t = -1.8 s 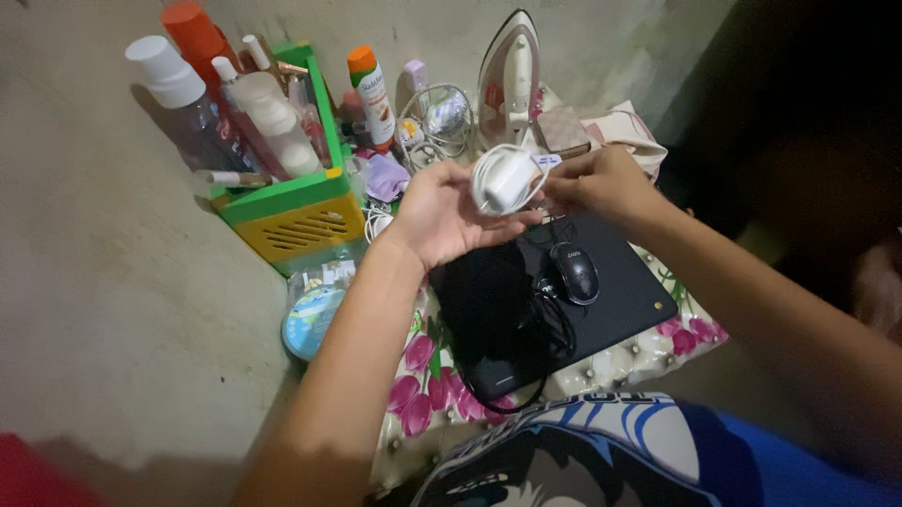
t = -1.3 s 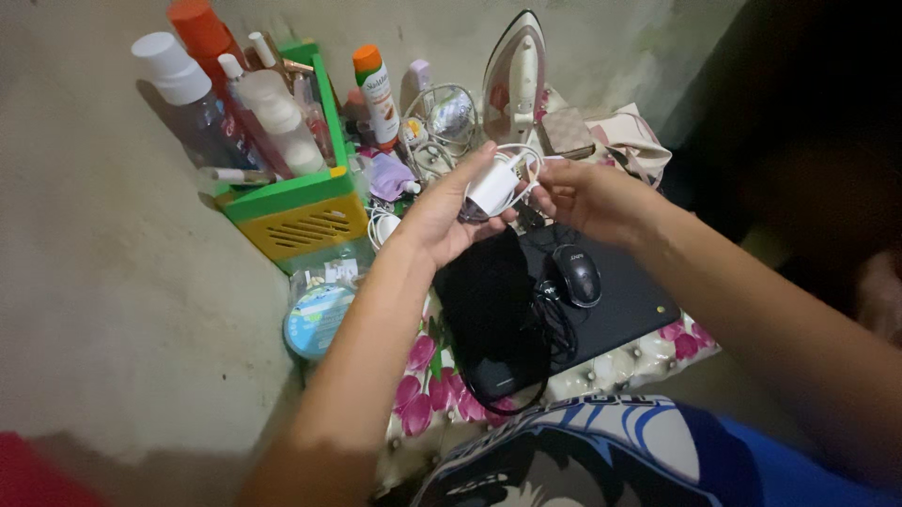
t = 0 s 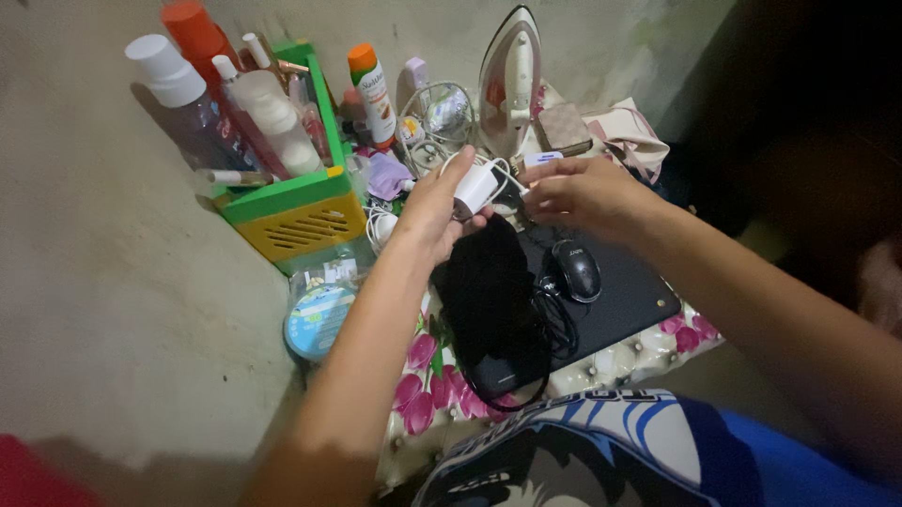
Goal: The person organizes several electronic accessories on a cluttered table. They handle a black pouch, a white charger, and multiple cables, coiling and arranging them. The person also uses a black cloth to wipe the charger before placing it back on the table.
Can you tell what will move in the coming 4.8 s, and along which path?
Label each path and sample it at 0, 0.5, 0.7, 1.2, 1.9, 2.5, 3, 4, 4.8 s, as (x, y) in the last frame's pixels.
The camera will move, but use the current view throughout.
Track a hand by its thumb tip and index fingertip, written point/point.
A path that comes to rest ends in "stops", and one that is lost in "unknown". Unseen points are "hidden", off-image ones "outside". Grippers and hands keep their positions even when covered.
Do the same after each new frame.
white charger with coiled white cable: (476, 187) (458, 168) (484, 195) (494, 180) (482, 167) (465, 152) (455, 165) (434, 170) (425, 214)
left hand: (465, 151)/(480, 167) (448, 131)/(461, 143) (480, 153)/(491, 172) (497, 181)/(496, 166) (472, 147)/(483, 154) (457, 134)/(452, 122) (443, 143)/(437, 138) (445, 173)/(434, 168) (378, 218)/(371, 225)
right hand: (535, 191)/(527, 185) (553, 190)/(555, 191) (529, 155)/(518, 143) (514, 187)/(510, 161) (542, 178)/(518, 149) (516, 180)/(505, 160) (522, 188)/(502, 149) (521, 152)/(500, 159) (432, 209)/(430, 213)

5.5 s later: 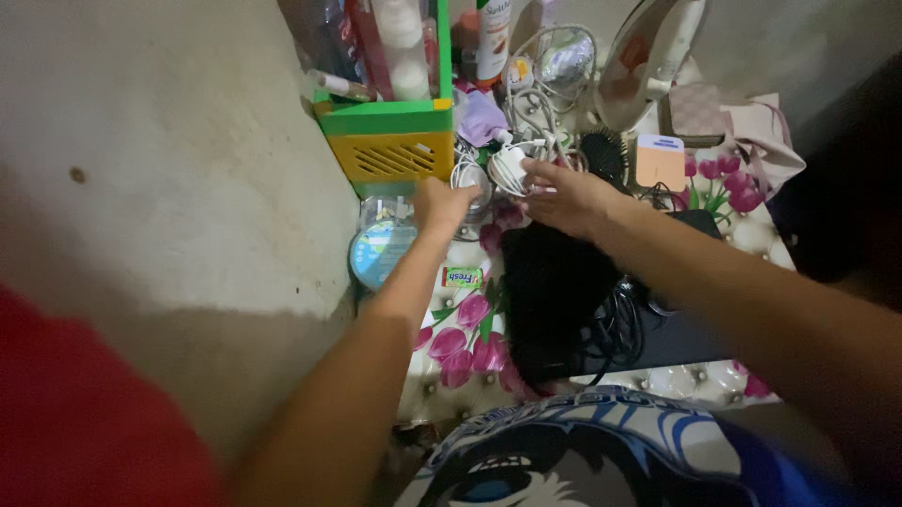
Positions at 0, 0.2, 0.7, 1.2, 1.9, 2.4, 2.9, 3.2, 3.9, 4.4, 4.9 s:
white charger with coiled white cable: (513, 168) (522, 168) (499, 181) (493, 181) (484, 214) (456, 183) (434, 171) (449, 177) (479, 235) (506, 232) (506, 232)
white charger with short black cable: hidden hidden hidden hidden (509, 180) (509, 180) (506, 185) (507, 187) (524, 183) (550, 179) (547, 159)
black cloth: (554, 289) (554, 289) (554, 289) (554, 289) (554, 289) (554, 289) (554, 289) (554, 289) (554, 289) (554, 289) (553, 263)
left hand: (477, 188)/(450, 194) (463, 190)/(454, 193) (478, 191)/(442, 177) (456, 176)/(453, 180) (495, 215)/(468, 219) (466, 174)/(446, 186) (444, 164)/(424, 182) (461, 173)/(440, 187) (487, 234)/(456, 233) (563, 179)/(558, 149) (531, 136)/(536, 140)
right hand: (529, 166)/(530, 176) (538, 162)/(530, 172) (512, 178)/(511, 186) (507, 192)/(507, 191) (492, 226)/(484, 239) (491, 263)/(486, 255) (488, 271)/(480, 243) (491, 244)/(487, 235) (570, 124)/(555, 131) (656, 53)/(614, 58) (560, 310)/(546, 242)

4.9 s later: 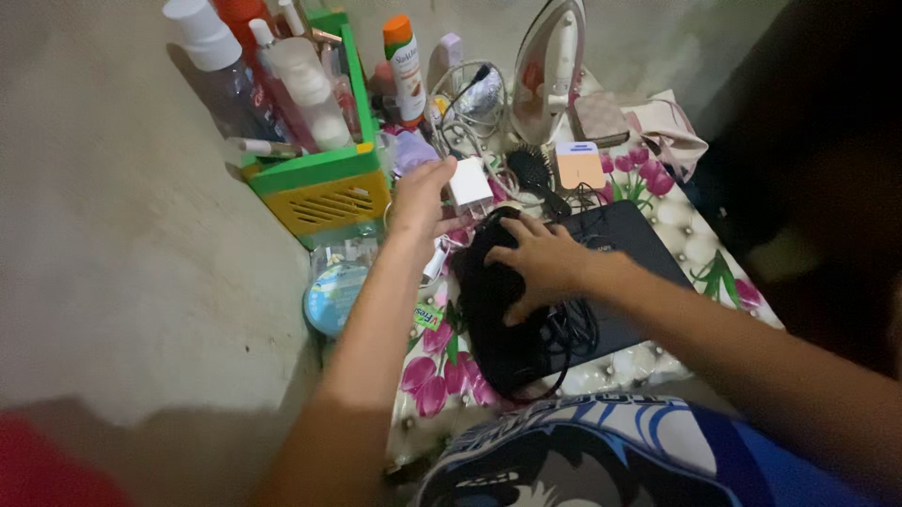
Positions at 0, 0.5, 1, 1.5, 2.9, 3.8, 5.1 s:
white charger with short black cable: (469, 182) (464, 170) (477, 176) (522, 143) (507, 196) (522, 184) (499, 187)
black cloth: (496, 275) (539, 156) (514, 139) (576, 165) (540, 181) (555, 178) (531, 181)
left hand: (450, 164)/(457, 166) (464, 174)/(457, 173) (493, 161)/(499, 155) (532, 144)/(528, 145) (509, 168)/(516, 168) (520, 155)/(538, 157) (504, 152)/(528, 149)
right hand: (513, 317)/(487, 257) (550, 149)/(559, 108) (510, 168)/(518, 151) (561, 139)/(567, 115) (551, 167)/(550, 153) (564, 168)/(541, 139) (556, 199)/(534, 167)

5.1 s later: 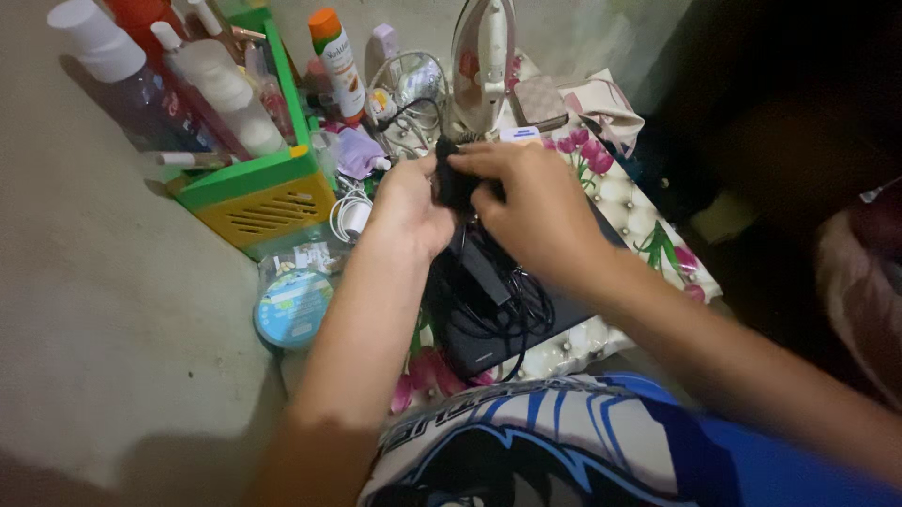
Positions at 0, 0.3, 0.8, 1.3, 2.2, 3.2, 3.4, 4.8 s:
white charger with short black cable: (438, 183) (438, 181) (433, 148) (426, 147) (428, 156) (420, 139) (414, 158) (417, 146)
left hand: (440, 146)/(464, 141) (435, 146)/(459, 138) (425, 139)/(453, 131) (422, 129)/(456, 132) (423, 127)/(448, 131) (405, 134)/(427, 137) (414, 133)/(433, 137) (400, 112)/(432, 117)
right hand: (487, 192)/(462, 161) (487, 181)/(460, 148) (473, 184)/(448, 148) (465, 173)/(446, 138) (456, 185)/(441, 140) (468, 190)/(432, 137) (471, 187)/(425, 132) (489, 200)/(430, 134)

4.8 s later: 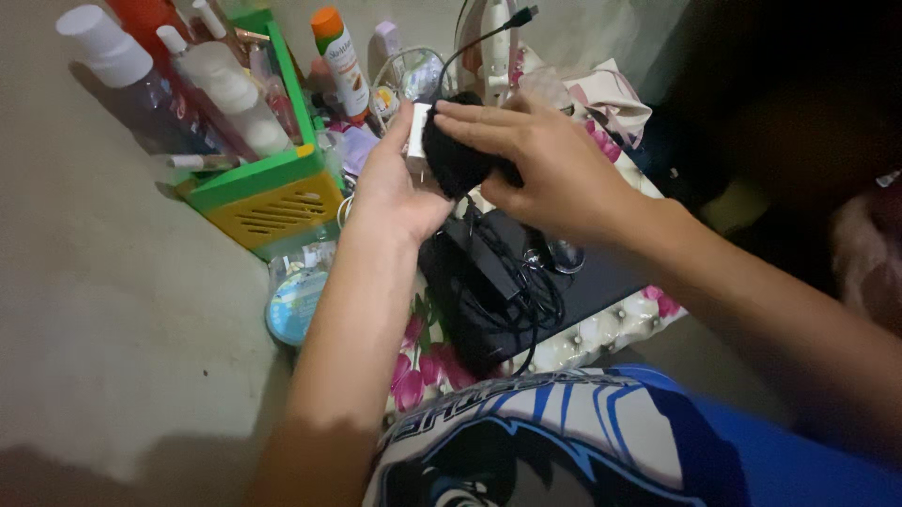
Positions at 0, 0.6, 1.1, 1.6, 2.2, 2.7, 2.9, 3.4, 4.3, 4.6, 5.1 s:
white charger with short black cable: (420, 138) (411, 144) (468, 186) (451, 172) (434, 172) (449, 167) (436, 181) (448, 165) (442, 167) (418, 170) (435, 172)
black cloth: (459, 152) (536, 134) (510, 151) (535, 149) (459, 167) (482, 157) (449, 155) (467, 138) (479, 155) (492, 176) (469, 162)
left hand: (401, 103)/(434, 108) (385, 100)/(408, 109) (486, 131)/(484, 154) (444, 123)/(459, 150) (417, 128)/(438, 147) (438, 136)/(457, 153) (424, 135)/(443, 153) (429, 133)/(449, 153) (427, 118)/(449, 140) (412, 126)/(434, 142) (418, 134)/(446, 140)
right hand: (492, 191)/(431, 125) (560, 90)/(538, 89) (526, 109)/(514, 113) (560, 100)/(536, 93) (472, 169)/(443, 129) (486, 173)/(463, 129) (474, 186)/(447, 140) (479, 161)/(457, 116) (483, 167)/(452, 117) (486, 163)/(447, 126) (482, 176)/(432, 146)

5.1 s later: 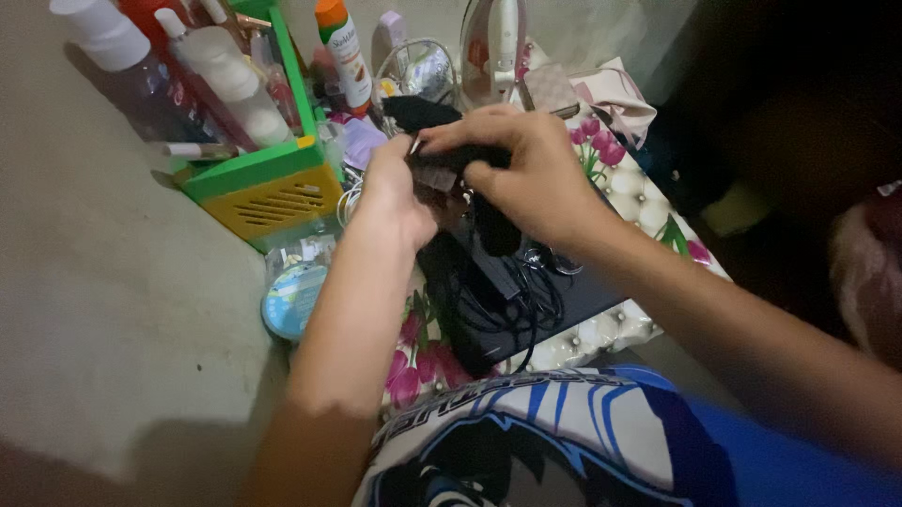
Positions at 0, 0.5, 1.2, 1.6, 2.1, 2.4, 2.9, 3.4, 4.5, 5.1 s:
white charger with short black cable: (431, 169) (439, 162) (413, 179) (419, 179) (433, 164) (450, 152) (470, 168) (478, 184) (452, 200) (361, 208)
black cloth: (464, 159) (473, 147) (406, 139) (409, 134) (465, 145) (560, 151) (510, 158) (545, 158) (487, 215) (534, 190)
left hand: (415, 131)/(443, 137) (423, 128)/(446, 138) (396, 133)/(426, 134) (398, 131)/(430, 130) (414, 118)/(447, 133) (438, 100)/(474, 136) (476, 122)/(486, 166) (479, 141)/(495, 176) (455, 160)/(462, 181) (366, 218)/(358, 185)
right hand: (477, 174)/(426, 143) (481, 168)/(446, 113) (469, 194)/(393, 142) (479, 190)/(400, 147) (486, 159)/(423, 106) (575, 138)/(563, 85) (526, 116)/(494, 131) (581, 126)/(565, 126) (482, 184)/(469, 171) (540, 156)/(530, 143)

